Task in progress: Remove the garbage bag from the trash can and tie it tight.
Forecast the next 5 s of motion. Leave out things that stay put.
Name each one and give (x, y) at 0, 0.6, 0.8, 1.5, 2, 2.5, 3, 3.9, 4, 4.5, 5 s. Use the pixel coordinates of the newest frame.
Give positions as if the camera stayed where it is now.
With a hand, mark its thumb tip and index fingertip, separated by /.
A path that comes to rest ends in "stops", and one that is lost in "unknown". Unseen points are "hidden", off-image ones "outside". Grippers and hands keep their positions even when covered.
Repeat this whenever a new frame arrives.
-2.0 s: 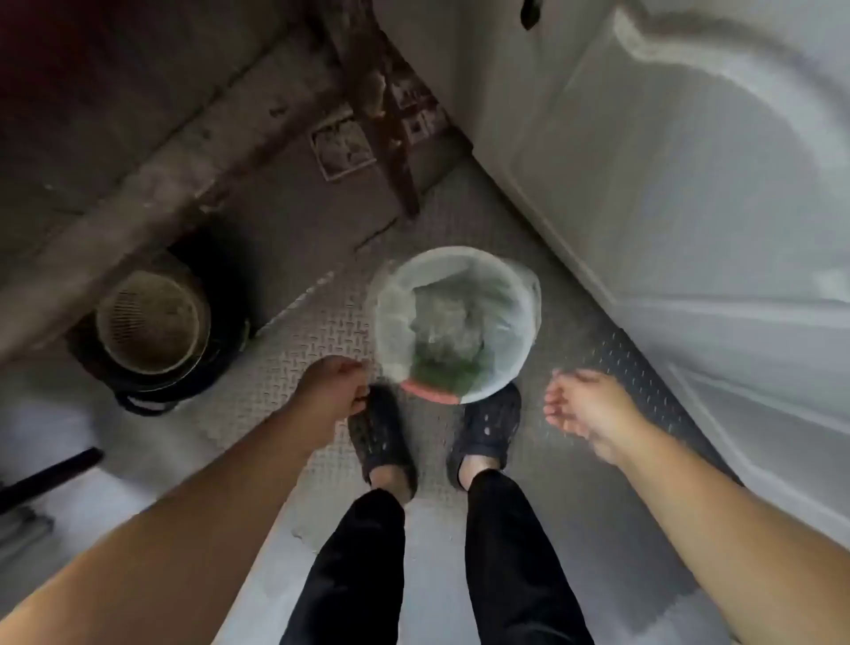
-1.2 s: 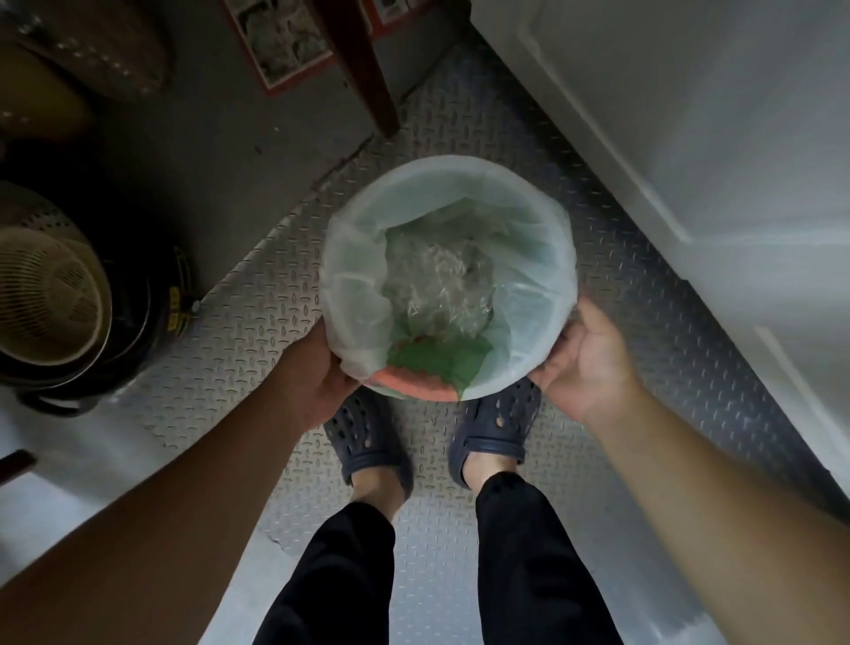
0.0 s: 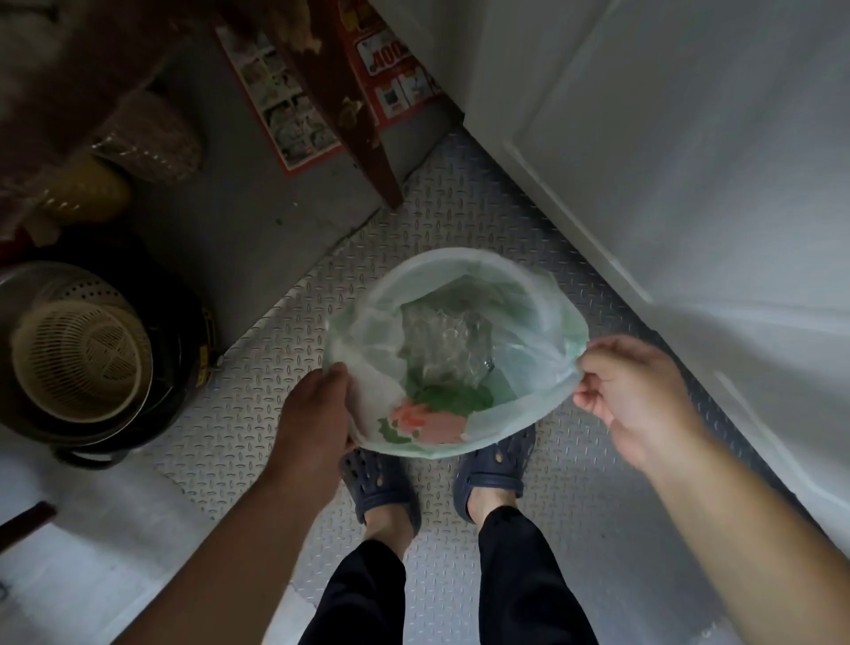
translucent plastic garbage bag: (454, 355) (451, 357) (455, 341) (452, 345) (454, 363) (429, 370) (429, 373) (443, 408) (444, 407) (454, 354) (475, 325)
left hand: (341, 365)/(360, 375) (378, 282)/(384, 305) (363, 276)/(360, 287) (321, 288)/(291, 282) (351, 403)/(347, 401) (428, 402)/(444, 449) (425, 455)/(435, 467) (360, 535)/(381, 565) (355, 540)/(376, 565) (396, 379)/(435, 441) (339, 329)/(359, 329)
right hand: (575, 365)/(573, 358) (514, 278)/(518, 281) (526, 254)/(532, 251) (563, 275)/(586, 260) (587, 401)/(588, 393) (477, 334)/(490, 269) (478, 293)/(479, 301) (531, 309)/(523, 315) (533, 310)/(523, 316) (509, 277)/(504, 285) (518, 462)/(538, 403)

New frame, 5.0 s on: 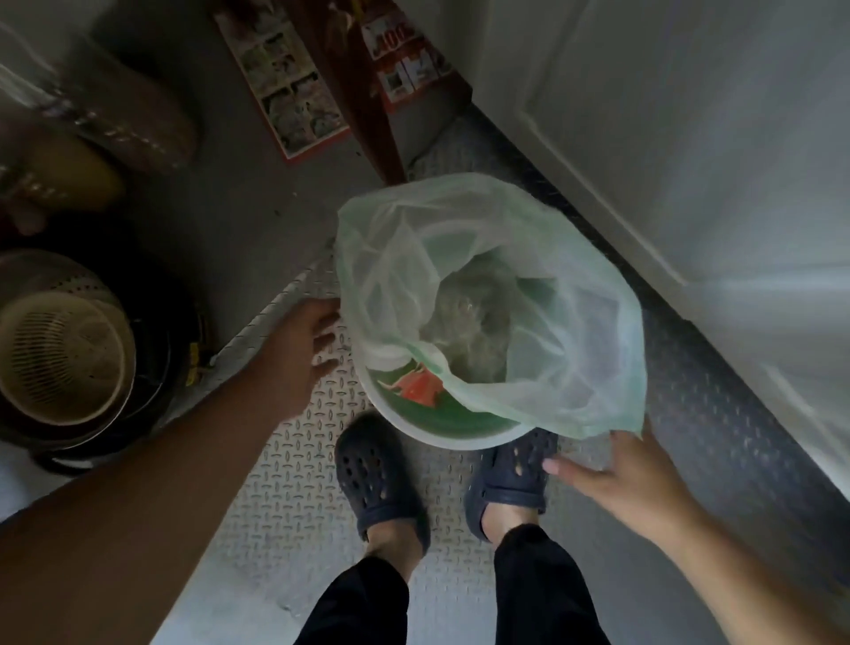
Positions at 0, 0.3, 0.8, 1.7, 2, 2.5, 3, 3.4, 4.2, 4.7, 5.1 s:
translucent plastic garbage bag: (489, 309) (496, 300) (455, 273) (461, 316) (462, 308) (454, 314) (458, 354) (461, 358) (472, 322) (471, 321) (466, 326)
left hand: (335, 313)/(357, 313) (375, 246)/(398, 260) (311, 233)/(344, 229) (319, 218)/(353, 213) (325, 159)/(371, 203) (419, 185)/(435, 231) (485, 156)/(487, 196) (541, 159)/(533, 203) (492, 239)/(458, 206) (457, 291)/(474, 280) (461, 278)/(477, 283)
right hand: (542, 464)/(563, 397) (524, 415)/(541, 397) (541, 325)/(537, 303) (611, 299)/(610, 287) (578, 241)/(591, 249) (450, 230)/(450, 256) (389, 302)/(396, 301) (436, 329)/(422, 312) (468, 238)/(460, 261) (480, 248)/(469, 272) (468, 296)/(481, 285)

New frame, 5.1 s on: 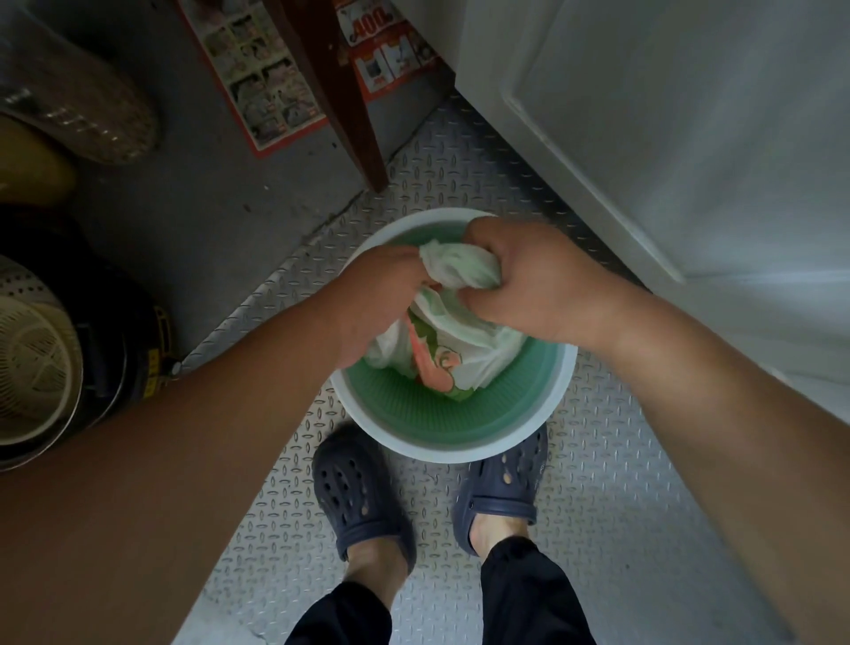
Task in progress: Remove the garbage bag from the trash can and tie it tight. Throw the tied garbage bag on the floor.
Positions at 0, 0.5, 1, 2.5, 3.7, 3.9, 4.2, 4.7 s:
translucent plastic garbage bag: (452, 326) (429, 326) (428, 314) (393, 358) hidden hidden hidden hidden
left hand: (445, 272)/(463, 278) (442, 246)/(458, 261) (343, 245)/(351, 298) (215, 580)/(211, 630) unknown
right hand: (453, 291)/(467, 279) (453, 277)/(460, 263) (481, 308)/(510, 324) (440, 321)/(434, 329) unknown

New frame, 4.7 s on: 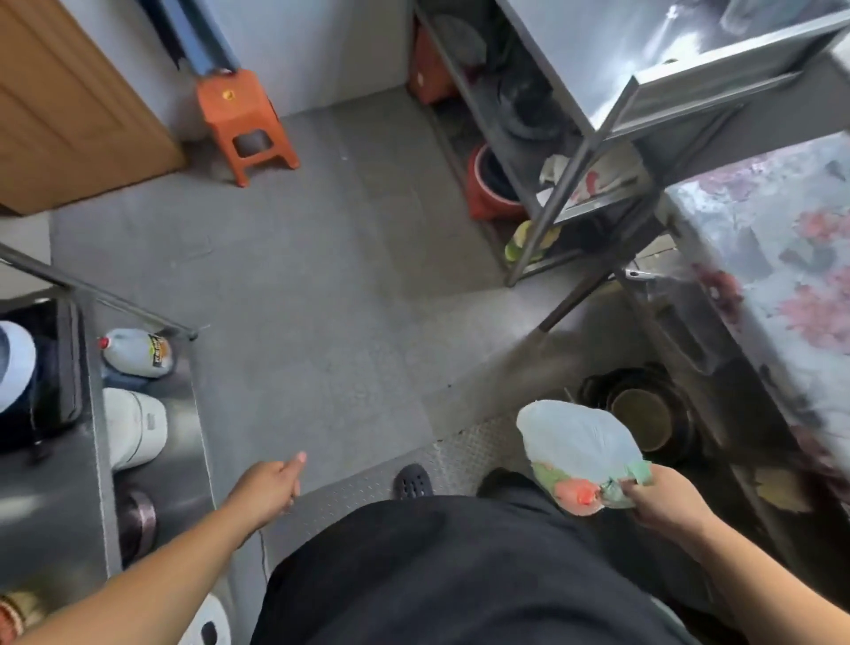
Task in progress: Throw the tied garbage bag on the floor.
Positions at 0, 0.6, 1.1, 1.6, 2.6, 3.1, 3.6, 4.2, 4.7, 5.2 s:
translucent plastic garbage bag: (579, 452) (542, 323) (430, 197) (366, 133) (118, 53) (1, 145) (45, 263) (56, 334) stops
left hand: (298, 458)/(295, 498) (314, 330)/(321, 339) (275, 297)/(272, 298) (117, 176)/(121, 177) (52, 175)/(55, 172) outside (59, 250)/(69, 249) (54, 272)/(67, 274) (53, 275)/(66, 276) (19, 227)/(31, 227)
right hand: (625, 489)/(628, 506) (562, 297)/(563, 296) (443, 161)/(447, 159) (364, 90)/(358, 78) (69, 8)/(79, 15) outside (7, 239)/(2, 235) (10, 315)/(9, 319) (18, 317)/(8, 327) outside

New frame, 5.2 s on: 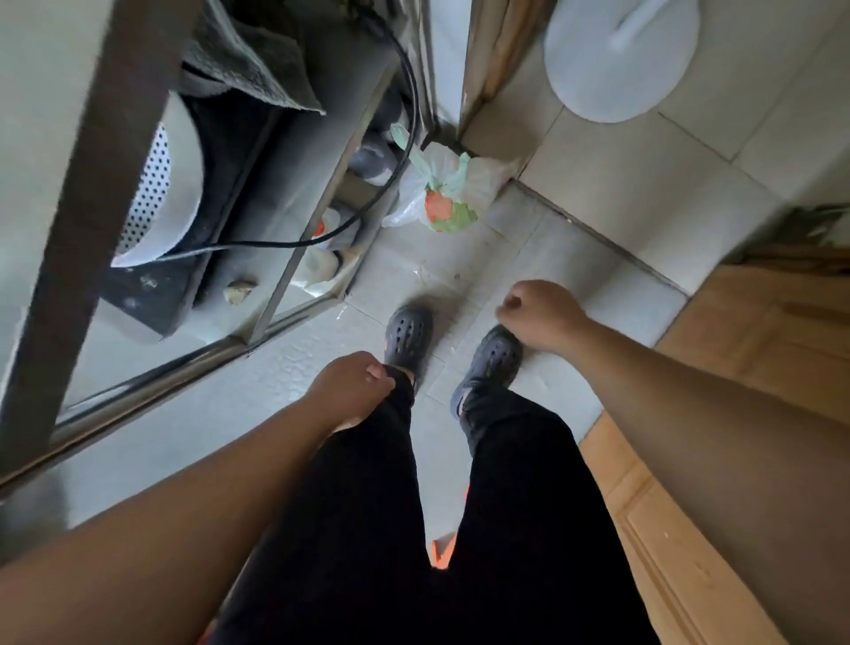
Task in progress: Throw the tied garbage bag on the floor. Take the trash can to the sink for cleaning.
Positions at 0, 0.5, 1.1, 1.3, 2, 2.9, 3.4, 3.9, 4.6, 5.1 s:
left hand: (387, 378)/(382, 385) (262, 610)/(281, 615) outside outside outside outside outside outside outside outside
right hand: (502, 310)/(513, 320) (650, 527)/(675, 536) (263, 628)/outside outside outside outside outside outside outside outside

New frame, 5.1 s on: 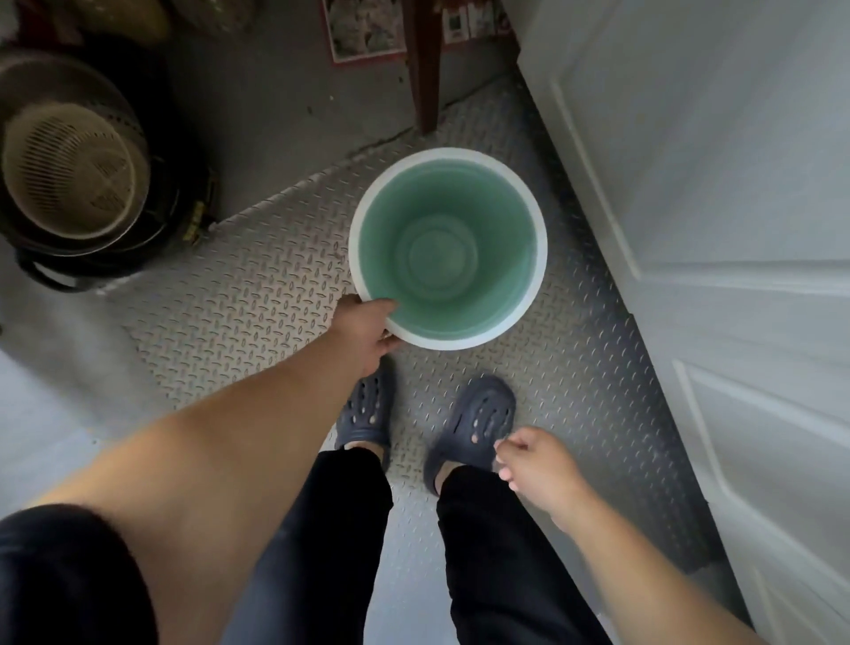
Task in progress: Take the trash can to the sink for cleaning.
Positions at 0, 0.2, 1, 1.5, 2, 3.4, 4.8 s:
green trash can with white rim: (448, 249) (443, 256) outside hidden hidden hidden hidden
right hand: (498, 444)/(500, 463) (501, 443)/(506, 463) outside unknown

